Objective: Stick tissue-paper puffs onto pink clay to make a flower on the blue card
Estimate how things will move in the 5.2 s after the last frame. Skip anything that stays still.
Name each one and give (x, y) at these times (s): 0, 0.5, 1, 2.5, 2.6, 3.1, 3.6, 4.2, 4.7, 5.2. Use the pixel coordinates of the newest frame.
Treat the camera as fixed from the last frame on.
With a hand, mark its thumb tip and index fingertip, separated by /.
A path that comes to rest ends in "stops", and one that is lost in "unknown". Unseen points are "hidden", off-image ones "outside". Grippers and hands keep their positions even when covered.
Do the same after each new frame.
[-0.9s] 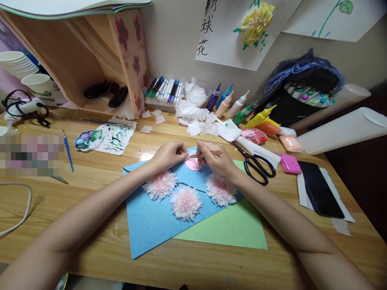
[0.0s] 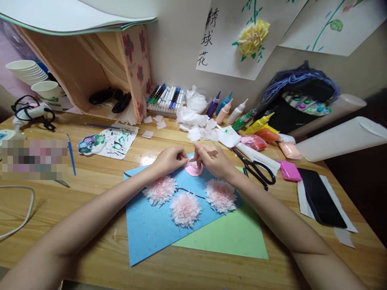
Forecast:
wooden craft stick: (203, 156) (200, 152) (201, 153) (234, 131) (240, 127) (248, 128) (228, 131) (229, 133) (220, 135) (217, 162)
small tissue-paper square: hidden hidden hidden hidden hidden (193, 132) (196, 130) (200, 132) (196, 133) (192, 170)
small tissue-paper square: hidden hidden hidden hidden hidden hidden hidden (210, 130) (210, 141) (210, 150)
left hand: (187, 160)/(186, 162) (188, 160)/(186, 162) (187, 160)/(186, 161) (182, 142)/(181, 145) (185, 138)/(183, 139) (189, 131)/(187, 132) (192, 129)/(191, 129) (195, 131)/(194, 129) (191, 135)/(191, 137) (188, 166)/(186, 168)
right hand: (194, 145)/(196, 163) (190, 139)/(194, 157) (195, 138)/(197, 157) (228, 111)/(222, 135) (237, 106)/(228, 131) (241, 108)/(231, 133) (215, 126)/(215, 130) (212, 131)/(217, 132) (215, 133)/(217, 134) (206, 158)/(206, 166)

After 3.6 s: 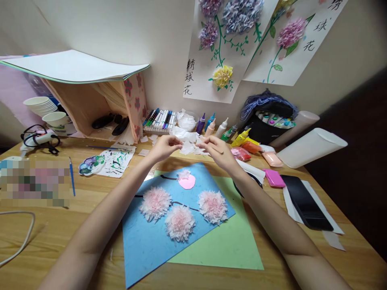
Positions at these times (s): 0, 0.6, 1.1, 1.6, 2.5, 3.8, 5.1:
wooden craft stick: (212, 147) (213, 148) (207, 150) (206, 175) (204, 176) (206, 173) (198, 171)
small tissue-paper square: (187, 147) (190, 149) (187, 150) (183, 183) (184, 182) (184, 180) (183, 176)
small tissue-paper square: hidden (199, 147) (200, 156) (199, 164) (199, 164) hidden hidden
left hand: (183, 146)/(183, 147) (186, 148)/(185, 147) (182, 152)/(183, 153) (180, 179)/(179, 182) (181, 182)/(180, 184) (181, 178)/(186, 176) (173, 167)/(172, 170)
right hand: (201, 143)/(201, 147) (199, 148)/(203, 148) (203, 149)/(204, 150) (196, 172)/(197, 179) (197, 173)/(197, 181) (199, 169)/(199, 177) (191, 162)/(194, 175)

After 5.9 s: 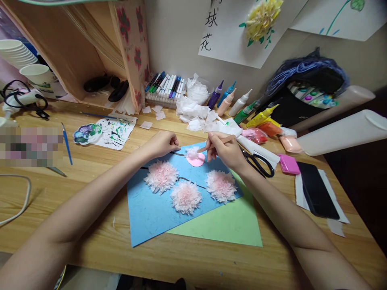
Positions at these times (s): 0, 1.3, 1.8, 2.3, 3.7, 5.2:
wooden craft stick: (213, 145) (210, 147) (215, 142) (212, 156) (209, 146) (224, 141)
right hand: (208, 131)/(208, 148) (204, 137)/(205, 151) (206, 127)/(208, 143) (205, 146)/(208, 163) (203, 135)/(204, 150) (228, 128)/(223, 143)

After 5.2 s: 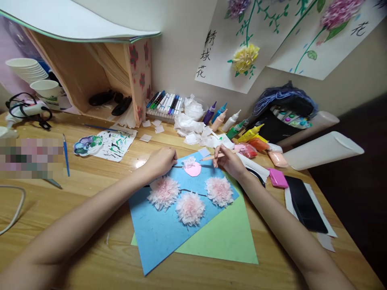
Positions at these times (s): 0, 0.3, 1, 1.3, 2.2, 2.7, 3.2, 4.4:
wooden craft stick: (219, 155) (216, 162) (218, 157) (225, 157) (205, 173) (203, 172) (203, 171) (198, 161)
blue card with pink flowers: (178, 205) (176, 206) (166, 200) stops
small tissue-paper square: (204, 152) (204, 152) (204, 152) (207, 153) (175, 179) (181, 172) (180, 173) (184, 164)
left hand: (175, 163)/(175, 161) (174, 167)/(175, 161) (172, 162)/(171, 158) (171, 162)/(172, 158) (175, 173)/(174, 174) (178, 167)/(180, 169) (178, 167)/(181, 169) (172, 158)/(177, 159)
right hand: (221, 144)/(218, 157) (223, 152)/(218, 164) (209, 155)/(211, 154) (212, 152)/(215, 152) (198, 169)/(196, 181) (197, 168)/(195, 179) (198, 167)/(196, 179) (192, 150)/(193, 168)

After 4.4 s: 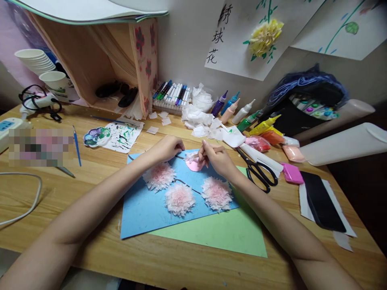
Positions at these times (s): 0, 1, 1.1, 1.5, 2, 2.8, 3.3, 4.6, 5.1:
wooden craft stick: (207, 153) (213, 140) (209, 139) (216, 138) (216, 144) (246, 129) (210, 159) (206, 160) (206, 148)
small tissue-paper square: hidden (198, 131) (198, 131) (200, 133) (196, 141) (195, 149) (184, 165) (189, 156) (191, 157)
left hand: (179, 150)/(184, 151) (178, 152)/(183, 151) (178, 152)/(183, 151) (178, 151)/(182, 151) (193, 137)/(191, 139) (192, 145)/(190, 148) (183, 159)/(183, 161) (184, 152)/(184, 154) (183, 152)/(182, 154)
right hand: (202, 141)/(201, 160) (207, 138)/(207, 138) (204, 138)/(202, 137) (208, 135)/(206, 135) (206, 141)/(203, 139) (235, 123)/(234, 140) (200, 159)/(202, 169) (196, 160)/(201, 168) (198, 139)/(200, 153)

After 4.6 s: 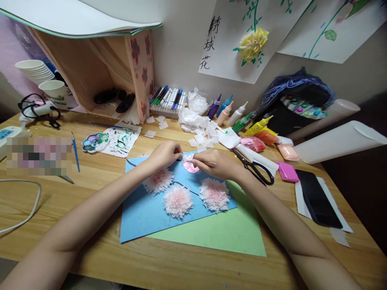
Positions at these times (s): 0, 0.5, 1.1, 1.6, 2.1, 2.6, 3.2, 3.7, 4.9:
wooden craft stick: (202, 162) (202, 150) (218, 137) (207, 145) (205, 148) (216, 142) (206, 155) (205, 156) (202, 162)
small tissue-paper square: hidden hidden (201, 147) (201, 147) (197, 146) (193, 154) (182, 171) (183, 168) (185, 159)
left hand: (181, 155)/(181, 157) (180, 155)/(179, 157) (179, 155)/(179, 157) (179, 154)/(178, 157) (181, 154)/(178, 157) (188, 151)/(186, 149) (180, 169)/(177, 171) (180, 167)/(180, 168) (181, 154)/(181, 158)
right hand: (192, 162)/(198, 170) (193, 141)/(196, 156) (206, 133)/(203, 140) (201, 144)/(200, 145) (198, 146)/(197, 147) (202, 144)/(206, 141) (202, 141)/(199, 157) (196, 151)/(200, 165) (192, 157)/(200, 169)

